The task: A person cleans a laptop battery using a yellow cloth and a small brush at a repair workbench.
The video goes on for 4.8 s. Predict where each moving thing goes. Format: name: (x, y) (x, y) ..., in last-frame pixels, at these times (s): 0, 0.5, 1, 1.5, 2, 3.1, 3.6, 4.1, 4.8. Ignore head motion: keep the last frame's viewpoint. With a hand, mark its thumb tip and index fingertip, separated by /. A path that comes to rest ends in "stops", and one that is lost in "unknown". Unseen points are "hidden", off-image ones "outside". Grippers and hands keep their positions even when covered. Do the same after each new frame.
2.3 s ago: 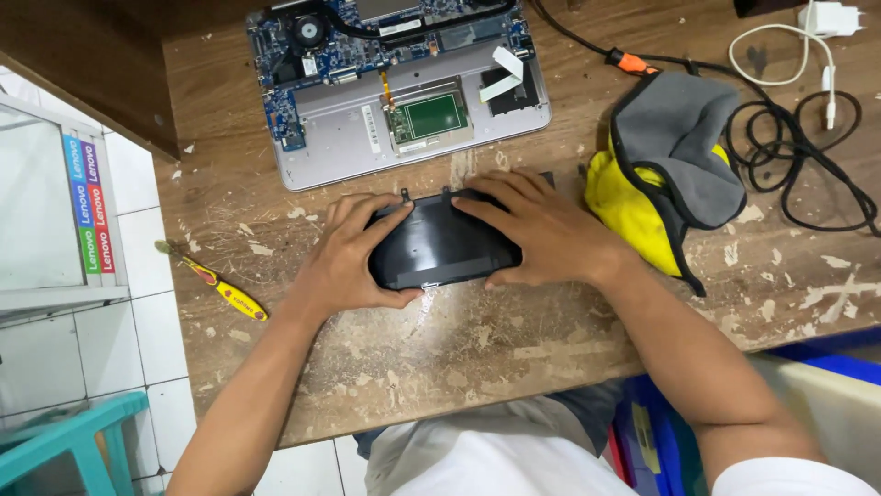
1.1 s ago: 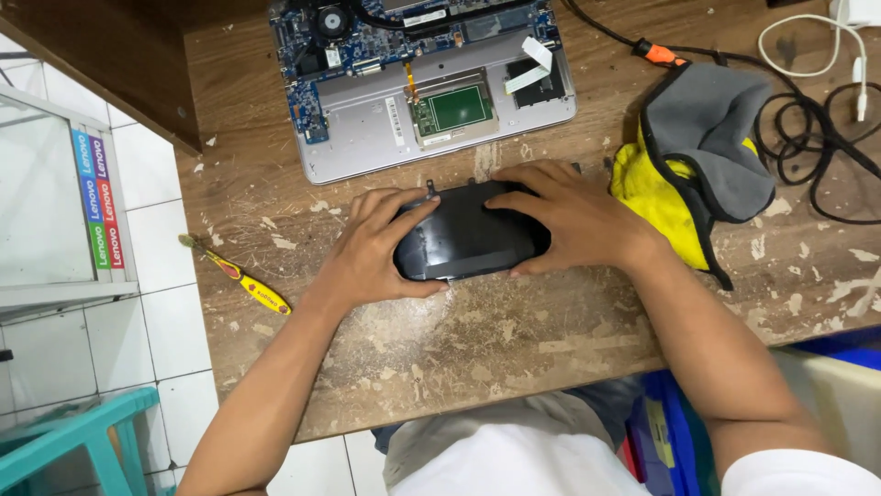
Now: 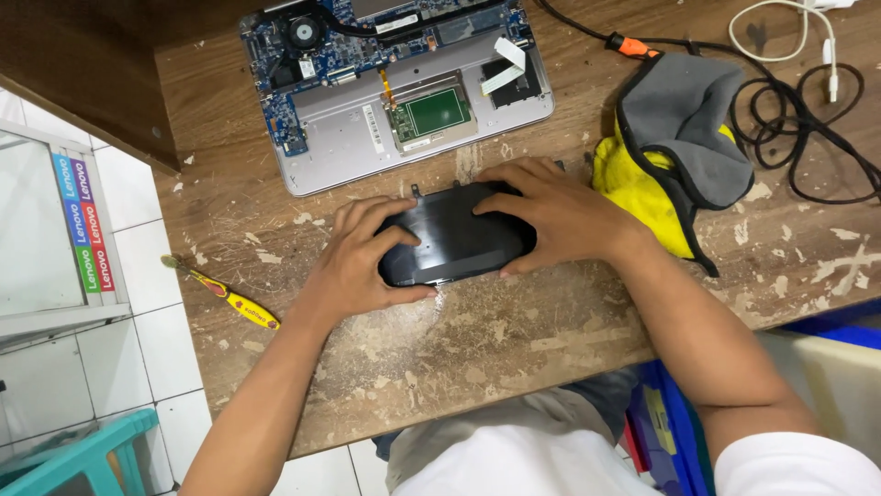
black laptop battery: (458, 231) (458, 233) (458, 229) (456, 227) (459, 230) (458, 230) (458, 228) (459, 229) (479, 255)
left hand: (430, 294)/(413, 247) (431, 291)/(394, 267) (434, 288)/(408, 254) (414, 254)/(392, 246) (407, 252)/(391, 233) (409, 247)/(394, 226) (407, 247)/(398, 231) (404, 245)/(395, 233) (446, 292)/(424, 252)
right hand: (501, 278)/(478, 213) (502, 277)/(478, 216) (500, 277)/(473, 214) (509, 275)/(477, 211) (508, 271)/(474, 219) (475, 285)/(468, 218) (479, 282)/(469, 218) (475, 280)/(466, 217) (493, 308)/(487, 251)

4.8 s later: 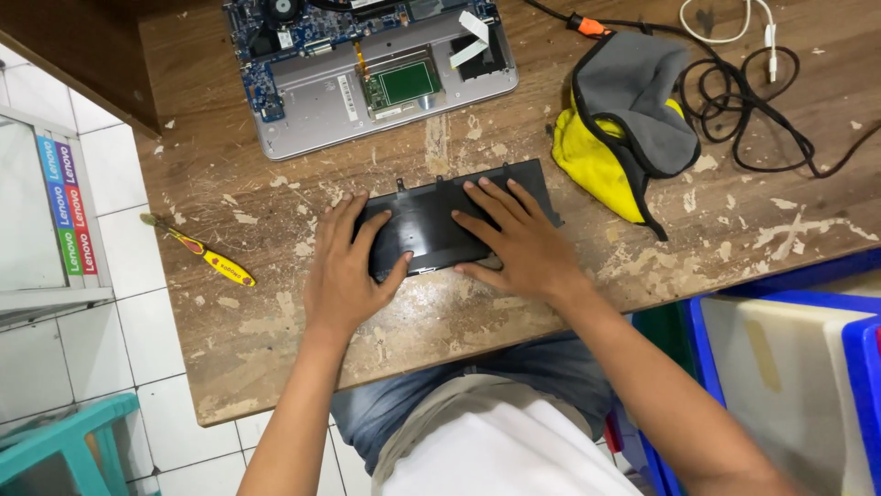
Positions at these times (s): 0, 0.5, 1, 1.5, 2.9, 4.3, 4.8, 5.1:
yellow and gray cloth: (626, 124) (626, 124) (653, 108) (704, 124) (693, 128) stops
yellow toothbrush: (201, 251) (201, 251) (201, 251) (200, 246) (469, 236) (563, 229) (524, 224) (518, 209)
left hand: (410, 255)/(389, 215) (408, 258)/(389, 217) (406, 251)/(387, 215) (291, 228)/(271, 228) (459, 283)/(477, 250) (464, 272)/(473, 254) stops
right hand: (455, 271)/(450, 216) (494, 212)/(505, 179) (677, 157)/(694, 140) (686, 190)/(704, 177) (471, 277)/(478, 219) (551, 223)/(586, 229) (511, 219)/(543, 217) (505, 202)/(534, 203)

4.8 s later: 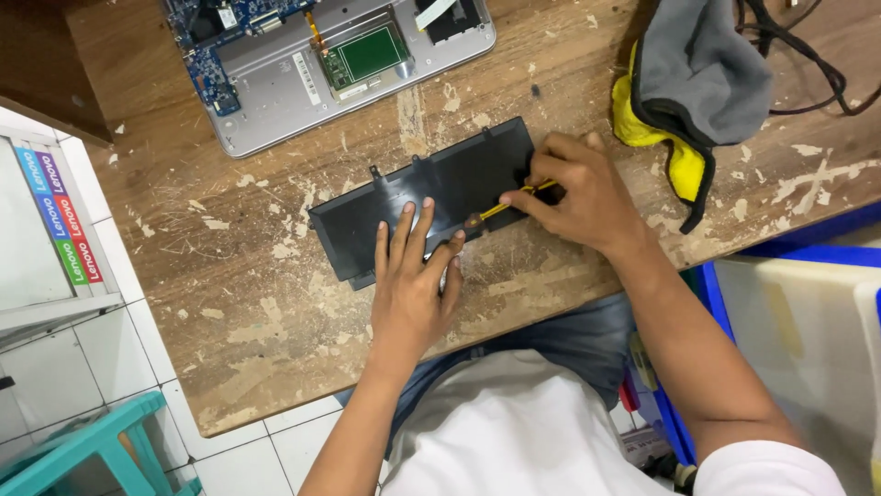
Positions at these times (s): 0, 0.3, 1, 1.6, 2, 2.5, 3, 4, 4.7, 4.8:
black laptop battery: (427, 200) (426, 199) (430, 202) (431, 202) (429, 203) (425, 199) (426, 199) (439, 208) (400, 178) (391, 174)
yellow toothbrush: (516, 200) (505, 184) (564, 133) (562, 137) (506, 157) (499, 186) (495, 172) (501, 160) (450, 115) (444, 110)
left hand: (453, 262)/(463, 240) (454, 262)/(462, 240) (456, 259)/(461, 242) (456, 257)/(461, 240) (457, 259)/(462, 238) (455, 260)/(460, 239) (456, 261)/(454, 247) (456, 261)/(454, 256) (427, 235)/(393, 131) (414, 228)/(374, 119)
right hand: (500, 196)/(536, 191) (492, 178)/(524, 177) (550, 124)/(594, 130) (551, 135)/(589, 142) (492, 155)/(524, 155) (489, 182)/(521, 177) (489, 171)/(520, 167) (499, 159)/(530, 150) (439, 120)/(474, 99) (435, 118)/(469, 95)

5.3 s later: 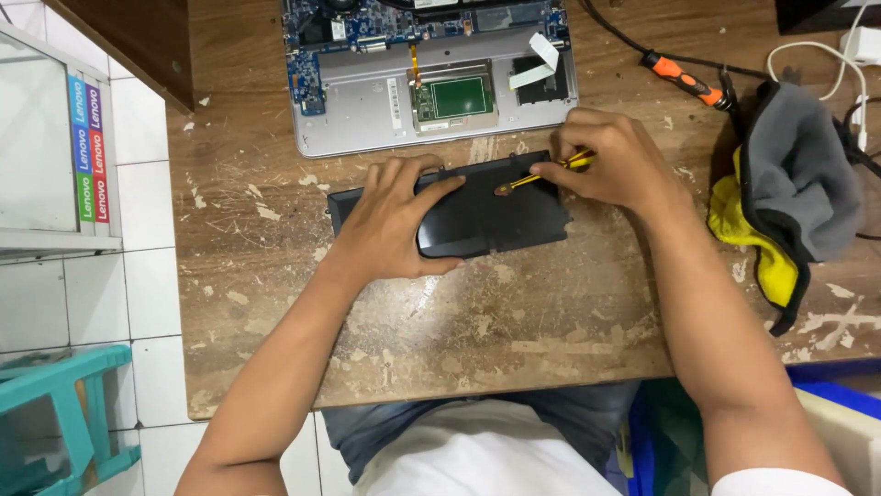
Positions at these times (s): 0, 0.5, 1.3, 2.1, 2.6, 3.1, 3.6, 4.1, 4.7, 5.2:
yellow toothbrush: (549, 171) (546, 188) (555, 187) (554, 186) (571, 184) (568, 182) (526, 194) (585, 182) (583, 185) (536, 197)
right hand: (535, 171)/(568, 165) (535, 184)/(570, 185) (547, 187)/(574, 189) (546, 186)/(571, 188) (565, 189)/(585, 182) (564, 186)/(586, 184) (515, 193)/(544, 193) (581, 185)/(607, 180) (581, 187)/(607, 185) (525, 199)/(553, 197)

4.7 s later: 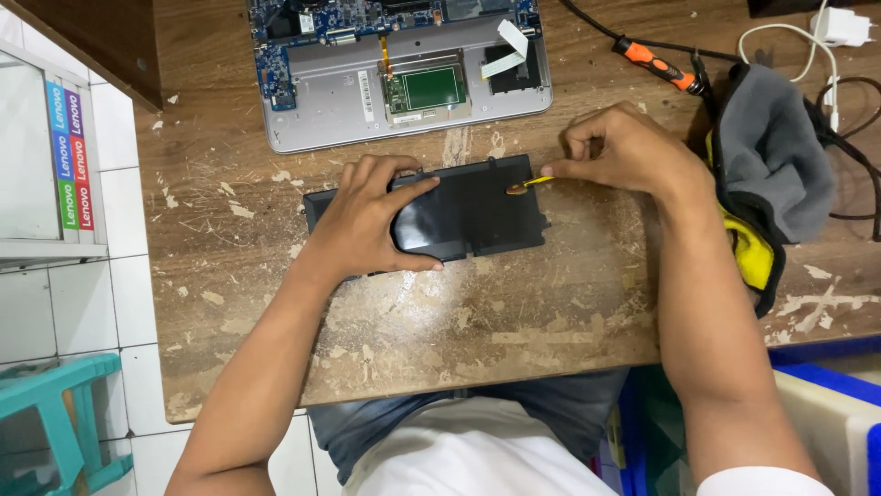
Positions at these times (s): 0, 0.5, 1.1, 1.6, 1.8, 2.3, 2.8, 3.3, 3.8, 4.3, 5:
yellow toothbrush: (560, 175) (512, 188) (506, 204) (504, 206) (502, 204) (502, 208) (498, 186) (502, 197) (501, 196) (502, 200) (498, 191)
left hand: (437, 271)/(434, 187) (437, 273)/(434, 187) (438, 274)/(433, 186) (439, 272)/(434, 186) (437, 272)/(434, 186) (438, 271)/(433, 187) (437, 271)/(432, 188) (438, 270)/(433, 187) (438, 270)/(431, 188) (438, 240)/(432, 187) (434, 231)/(431, 188)
right hand: (558, 177)/(583, 174) (501, 190)/(529, 187) (496, 211)/(525, 198) (490, 212)/(524, 200) (490, 209)/(522, 196) (490, 215)/(519, 199) (487, 185)/(513, 183) (491, 201)/(517, 195) (488, 194)/(513, 193) (488, 204)/(516, 196) (486, 192)/(517, 186)

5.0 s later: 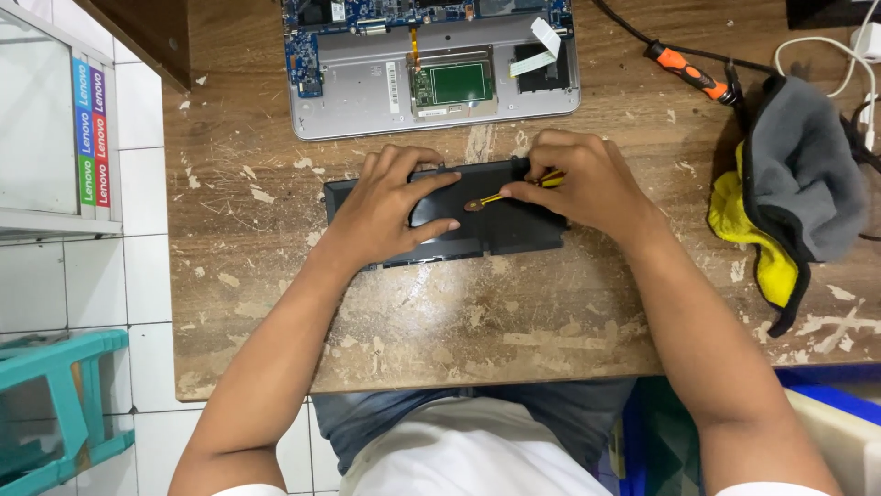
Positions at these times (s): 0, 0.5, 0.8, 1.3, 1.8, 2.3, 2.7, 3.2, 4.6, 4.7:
yellow toothbrush: (519, 190) (522, 187) (517, 197) (511, 192) (517, 208) (518, 222) (517, 220) (517, 219) (520, 208) (519, 192)
left hand: (452, 226)/(452, 183) (453, 225)/(453, 182) (452, 220)/(454, 184) (449, 208)/(453, 183) stops
right hand: (507, 190)/(539, 186) (513, 192)/(543, 184) (505, 200)/(535, 193) (500, 195)/(534, 189) (507, 217)/(537, 208) (511, 232)/(543, 221) (509, 229)/(542, 221) (509, 229)/(540, 220) (512, 216)/(539, 206) (512, 201)/(540, 193)

